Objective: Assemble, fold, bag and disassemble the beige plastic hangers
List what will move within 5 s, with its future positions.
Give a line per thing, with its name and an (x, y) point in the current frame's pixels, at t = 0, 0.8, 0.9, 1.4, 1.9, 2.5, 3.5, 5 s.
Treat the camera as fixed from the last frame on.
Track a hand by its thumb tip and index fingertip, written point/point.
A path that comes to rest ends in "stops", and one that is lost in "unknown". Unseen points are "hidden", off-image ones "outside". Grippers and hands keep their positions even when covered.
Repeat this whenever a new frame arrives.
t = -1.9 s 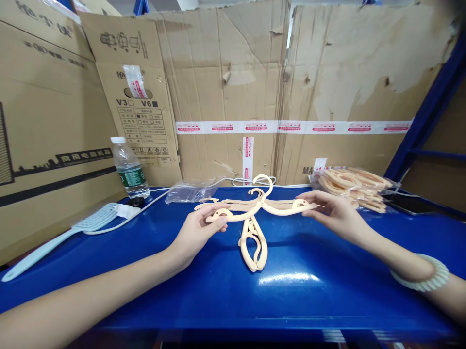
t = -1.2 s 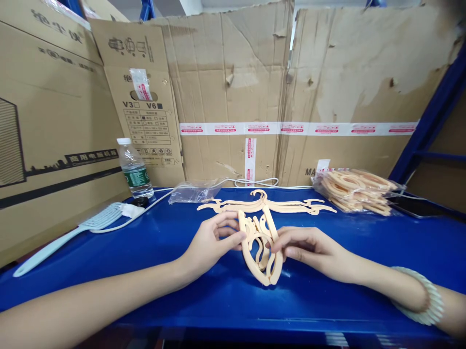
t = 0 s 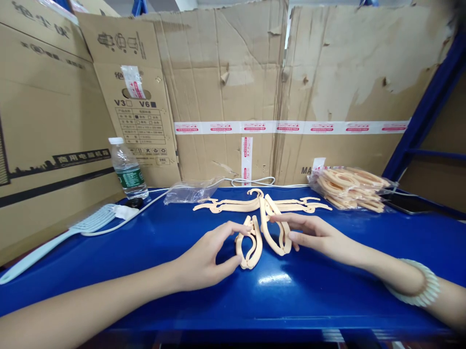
beige folding plastic hanger: (275, 227) (271, 238) stops
beige folding plastic hanger: (261, 201) (261, 201) (261, 201) (261, 201) (261, 201) (261, 201) (260, 201) (274, 179)
left hand: (242, 260)/(254, 235) (241, 261)/(258, 258) (241, 261)/(258, 257) (241, 260)/(257, 256) (240, 260)/(255, 256) (240, 260)/(255, 256) (232, 226)/(236, 231) (222, 216)/(221, 208)
right hand: (285, 236)/(268, 221) (283, 257)/(267, 234) (283, 256)/(267, 233) (288, 242)/(271, 236) (291, 236)/(285, 244) (298, 231)/(289, 240) (304, 211)/(296, 207) (302, 199)/(301, 198)

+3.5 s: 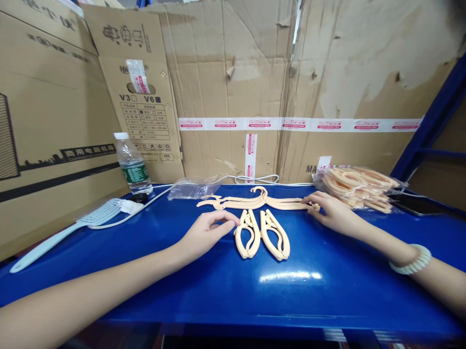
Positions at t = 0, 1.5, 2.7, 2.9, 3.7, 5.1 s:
beige folding plastic hanger: (264, 199) (280, 176) (261, 198) (261, 198) (263, 201) (262, 232)
left hand: (236, 222)/(240, 227) (226, 212)/(226, 205) (231, 212)/(232, 214) (231, 211)/(232, 212) (231, 211)/(231, 211) (237, 216)/(230, 202)
right hand: (309, 209)/(301, 205) (308, 197)/(307, 196) (304, 212)/(295, 208) (304, 212)/(295, 208) (309, 204)/(304, 204) (301, 215)/(289, 204)

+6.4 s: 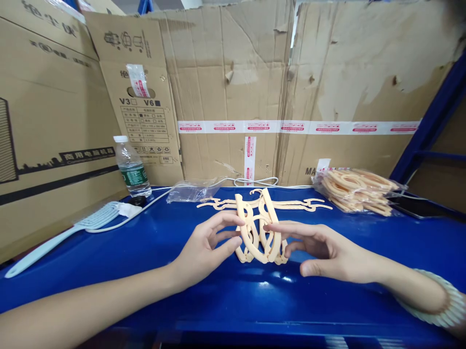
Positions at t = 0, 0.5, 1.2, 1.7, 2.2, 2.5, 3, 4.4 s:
beige folding plastic hanger: (242, 242) (242, 242) (242, 242) (242, 242) (242, 242) (242, 242) (244, 233) (237, 230)
beige folding plastic hanger: (277, 245) (277, 245) (277, 245) (277, 245) (277, 245) (277, 245) (277, 245) (263, 237)
beige folding plastic hanger: (259, 231) (264, 230) (267, 240) (276, 233) (274, 240) (300, 215) (297, 235) (287, 235)
left hand: (242, 237)/(244, 226) (248, 258)/(260, 226) (251, 278)/(266, 232) (246, 258)/(257, 226) (249, 278)/(267, 228) (241, 271)/(262, 228) (247, 310)/(271, 255) (248, 300)/(266, 253)
right hand: (300, 273)/(270, 228) (295, 273)/(271, 230) (301, 279)/(271, 252) (302, 266)/(273, 236) (302, 274)/(272, 241) (303, 221)/(298, 225) (307, 265)/(287, 232) (297, 263)/(281, 233)

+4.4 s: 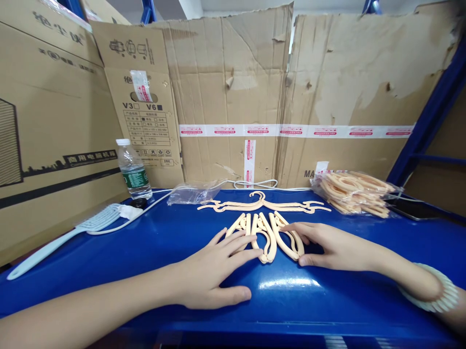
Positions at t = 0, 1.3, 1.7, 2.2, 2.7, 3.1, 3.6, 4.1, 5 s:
beige folding plastic hanger: (263, 204) (264, 204) (266, 205) (273, 185) (261, 200) (256, 202) (258, 204) (256, 201) (264, 252)
left hand: (249, 300)/(267, 254) (239, 241)/(247, 233) (240, 241)/(247, 234) (235, 230)/(239, 218) (232, 222)/(232, 204) (233, 221)/(233, 214) (232, 221)/(232, 213) (232, 222)/(233, 212) (251, 237)/(247, 229)
right hand: (297, 263)/(281, 234) (301, 216)/(293, 212) (297, 216)/(300, 220) (304, 206)/(307, 207) (299, 215)/(305, 218) (301, 216)/(295, 215) (311, 208)/(301, 209) (303, 213)/(300, 191) (287, 243)/(291, 241)

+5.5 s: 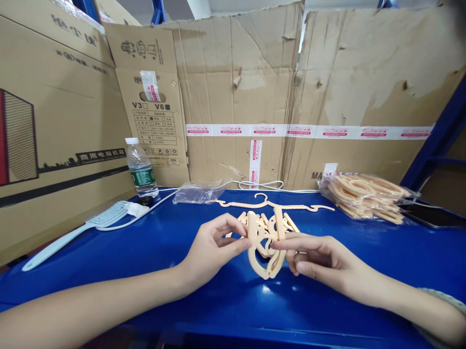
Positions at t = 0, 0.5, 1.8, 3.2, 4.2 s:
beige folding plastic hanger: (266, 245) (267, 247) (322, 235) (314, 238) (314, 238)
beige folding plastic hanger: (267, 203) (267, 203) (267, 203) (267, 203) (283, 182)
left hand: (254, 242)/(244, 236) (257, 248)/(249, 247) (248, 249)/(250, 232) (232, 221)/(232, 218) (234, 222)/(233, 219)
right hand: (294, 267)/(272, 248) (305, 297)/(274, 246) (316, 228)/(315, 233) (313, 213)/(302, 206) (315, 205)/(321, 207)

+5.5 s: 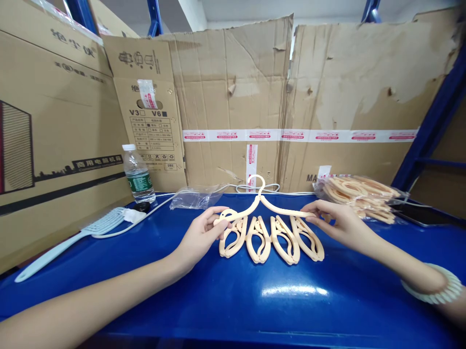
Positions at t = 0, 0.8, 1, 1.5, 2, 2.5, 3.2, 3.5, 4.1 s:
beige folding plastic hanger: (259, 198) (263, 216) (265, 220) (260, 209) (271, 235) (264, 254) (264, 243) (265, 251) (266, 252)
left hand: (231, 218)/(229, 211) (229, 218)/(230, 217) (229, 218)/(230, 218) (227, 213)/(227, 213) (237, 222)/(233, 223) (253, 239)/(244, 226) (254, 255)/(256, 232) (257, 268)/(262, 237) (256, 278)/(266, 240)
right hand: (306, 216)/(302, 215) (314, 214)/(304, 216) (319, 213)/(305, 212) (307, 217)/(304, 205) (306, 212)/(300, 200) (284, 259)/(271, 252) (292, 268)/(272, 239) (293, 271)/(273, 251) (297, 274)/(272, 251)

